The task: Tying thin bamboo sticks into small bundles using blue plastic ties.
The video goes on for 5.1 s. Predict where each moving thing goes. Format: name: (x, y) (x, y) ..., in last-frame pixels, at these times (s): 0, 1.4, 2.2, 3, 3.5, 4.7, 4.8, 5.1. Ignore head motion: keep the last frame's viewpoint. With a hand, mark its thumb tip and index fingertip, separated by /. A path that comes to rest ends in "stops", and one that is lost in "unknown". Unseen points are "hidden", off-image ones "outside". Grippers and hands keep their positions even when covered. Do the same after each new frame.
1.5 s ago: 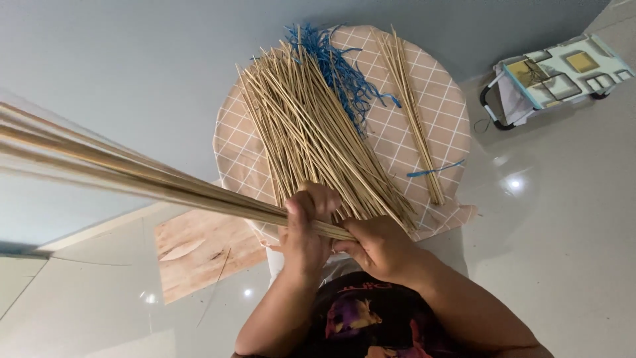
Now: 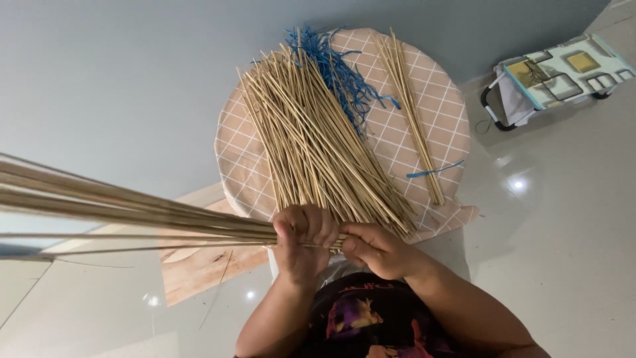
bundle of thin bamboo sticks: (159, 217) (163, 207) (173, 217) (240, 287) (255, 264) (291, 238) (294, 240) (286, 250)
blue plastic tie: (390, 100) (390, 100) (390, 100) (390, 100) (383, 101) (293, 223) (291, 226) (319, 228)
left hand: (271, 225)/(295, 241) (312, 240)/(321, 256) (300, 228)/(317, 251) (344, 256)/(330, 263) (307, 214)/(304, 228) (305, 197)/(308, 149) (307, 198)/(320, 152) (328, 190)/(343, 160)
right hand: (350, 237)/(325, 243) (345, 248)/(356, 265) (330, 266)/(326, 257) (350, 242)/(362, 238) (394, 108)/(398, 116) (390, 199)/(380, 205) (400, 211)/(390, 217) (436, 243)/(411, 235)

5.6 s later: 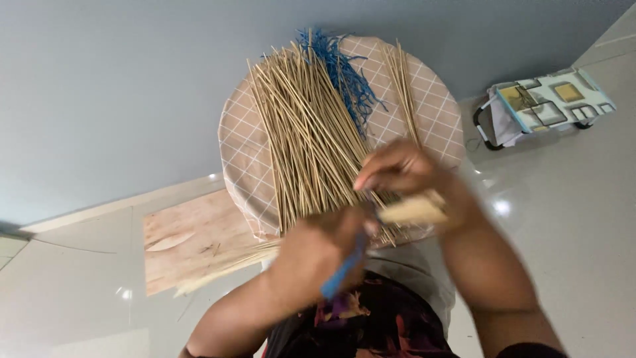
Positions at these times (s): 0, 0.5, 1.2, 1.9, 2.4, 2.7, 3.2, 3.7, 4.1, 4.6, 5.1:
bundle of thin bamboo sticks: (303, 242) (288, 236) (237, 242) (324, 118) (342, 118) (330, 121) (341, 136) (341, 140) (345, 145) stops
blue plastic tie: (360, 239) (355, 258) (343, 209) (418, 215) (384, 190) (356, 184) (349, 187) (358, 189) (355, 203) (364, 201) (357, 195)
left hand: (362, 224)/(372, 219) (354, 251)/(366, 249) (336, 223)/(331, 237) (407, 221)/(404, 220) (368, 211)/(371, 195) (345, 195)/(349, 188) (343, 194)/(343, 177) (356, 202)/(356, 196) (348, 205)/(336, 194) (353, 213)/(355, 211) (353, 213)/(359, 191)
right hand: (369, 188)/(361, 185) (386, 232)/(381, 235) (357, 222)/(366, 237) (386, 235)/(381, 244) (374, 208)/(371, 202) (373, 221)/(352, 198) (364, 198)/(382, 170) (361, 205)/(359, 195) (363, 212)/(359, 205) (365, 204)/(358, 199) (365, 201)/(362, 202)

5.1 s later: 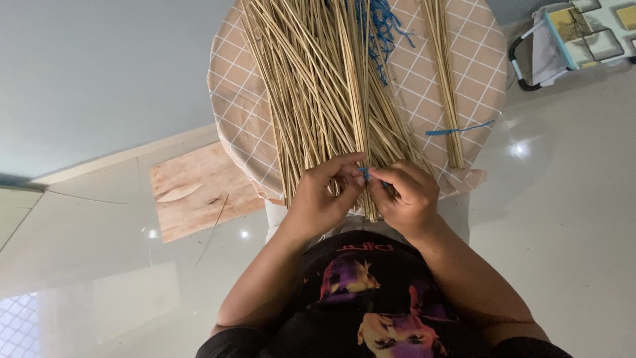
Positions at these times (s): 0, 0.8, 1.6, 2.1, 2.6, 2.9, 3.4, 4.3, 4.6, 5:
bundle of thin bamboo sticks: (357, 99) (361, 101) (360, 100) (363, 99) (359, 113) (372, 94) (592, 23) (458, 73) (438, 63) (438, 63)
blue plastic tie: (364, 173) (366, 175) (364, 170) (368, 175) (360, 189) (374, 214) (443, 103) (453, 123) (456, 129) (456, 129)
bunch of thin bamboo sticks: hidden hidden hidden hidden hidden hidden hidden hidden (260, 99) (242, 105)
left hand: (361, 184)/(368, 160) (366, 190)/(367, 169) (346, 163)/(352, 161) (338, 152)/(357, 159) (364, 167)/(355, 191) (386, 198)/(369, 201) (280, 148)/(270, 144) (286, 145)/(279, 153) (289, 150)/(271, 144) (260, 142)/(262, 143)
right hand: (376, 170)/(372, 172) (378, 172)/(372, 174) (395, 173)/(391, 168) (387, 180)/(398, 163) (393, 186)/(386, 170) (394, 179)/(369, 166) (473, 80)/(483, 70) (460, 123)/(467, 102) (457, 117)/(476, 101) (498, 145)/(510, 127)

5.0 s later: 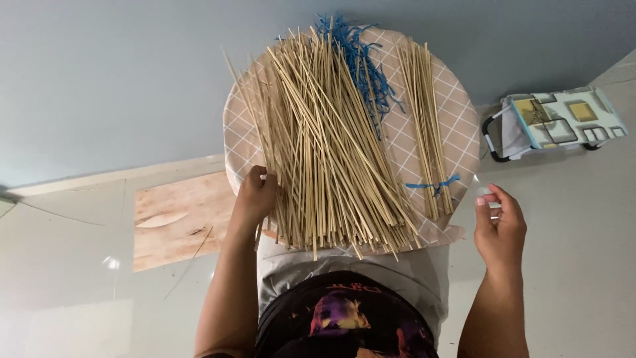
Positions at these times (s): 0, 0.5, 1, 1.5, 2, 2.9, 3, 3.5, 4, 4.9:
bunch of thin bamboo sticks: (258, 139) (260, 148) (249, 103) (270, 86) (260, 97) (545, 145) (531, 125) (494, 84) (495, 100) (457, 86)
left hand: (270, 174)/(269, 175) (266, 179)/(262, 177) (261, 151)/(250, 142) (274, 132)/(267, 124) (262, 117)/(269, 130) (283, 184)/(282, 184) (255, 169)/(255, 180) (278, 171)/(277, 171) (326, 201)/(328, 207) (275, 225)/(278, 236)
right hand: (479, 203)/(490, 188) (462, 206)/(473, 188) (456, 211)/(468, 190) (454, 211)/(465, 189) (454, 215)/(465, 194) (612, 122)/(582, 121) (520, 113)/(497, 118) (435, 134)/(423, 145) (400, 173)/(386, 154) (423, 133)/(414, 158)

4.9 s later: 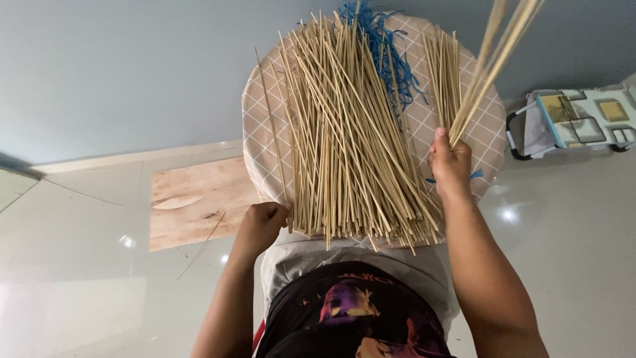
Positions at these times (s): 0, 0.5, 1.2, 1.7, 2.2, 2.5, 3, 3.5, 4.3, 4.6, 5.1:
bunch of thin bamboo sticks: (482, 80) (523, 119) (469, 78) (532, 81) (477, 125) (557, 109) (474, 82) (500, 87) (559, 158) (551, 96) (459, 94)
left hand: (284, 213)/(286, 224) (343, 213)/(343, 216) (295, 143)/(289, 156) (243, 109)/(247, 112) (378, 176)/(382, 167) (286, 167)/(279, 167) (288, 178)/(284, 179) (224, 190)/(227, 191) (342, 191)/(334, 172) (299, 161)/(290, 177) (300, 153)/(298, 157)
right hand: (441, 128)/(430, 153) (415, 182)/(401, 157) (432, 134)/(424, 151) (471, 121)/(454, 143) (362, 209)/(364, 219) (487, 126)/(470, 148) (432, 138)/(422, 157) (456, 129)/(443, 152) (532, 145)/(503, 145) (488, 117)/(472, 132) (428, 141)/(417, 154)

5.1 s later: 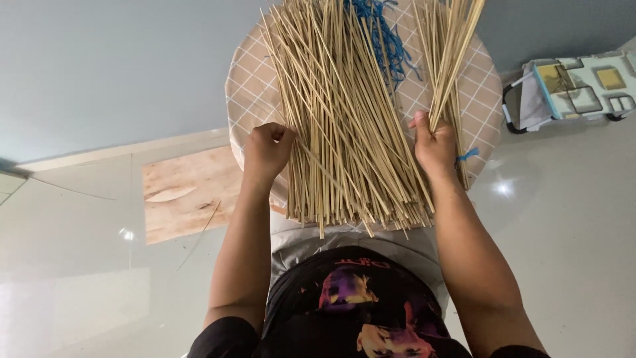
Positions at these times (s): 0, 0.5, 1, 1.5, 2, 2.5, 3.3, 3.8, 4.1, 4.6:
bunch of thin bamboo sticks: (452, 62) (503, 82) (562, 88) (457, 46) (207, 73) (207, 101) (197, 145) (246, 67) (254, 191) (267, 173)
left hand: (291, 134)/(289, 139) (302, 133)/(310, 136) (265, 158)/(268, 158) (277, 160)/(278, 159) (284, 126)/(313, 148) (282, 138)/(312, 161) (294, 176)/(302, 209) (327, 209)/(283, 143) (363, 195)/(346, 161) (316, 144)/(309, 162)
right hand: (422, 114)/(411, 128) (393, 163)/(383, 147) (503, 96)/(486, 112) (421, 106)/(413, 125) (345, 200)/(347, 174) (354, 198)/(347, 188) (356, 214)/(343, 232) (372, 211)/(368, 231) (378, 192)/(381, 190) (424, 43)/(419, 44)

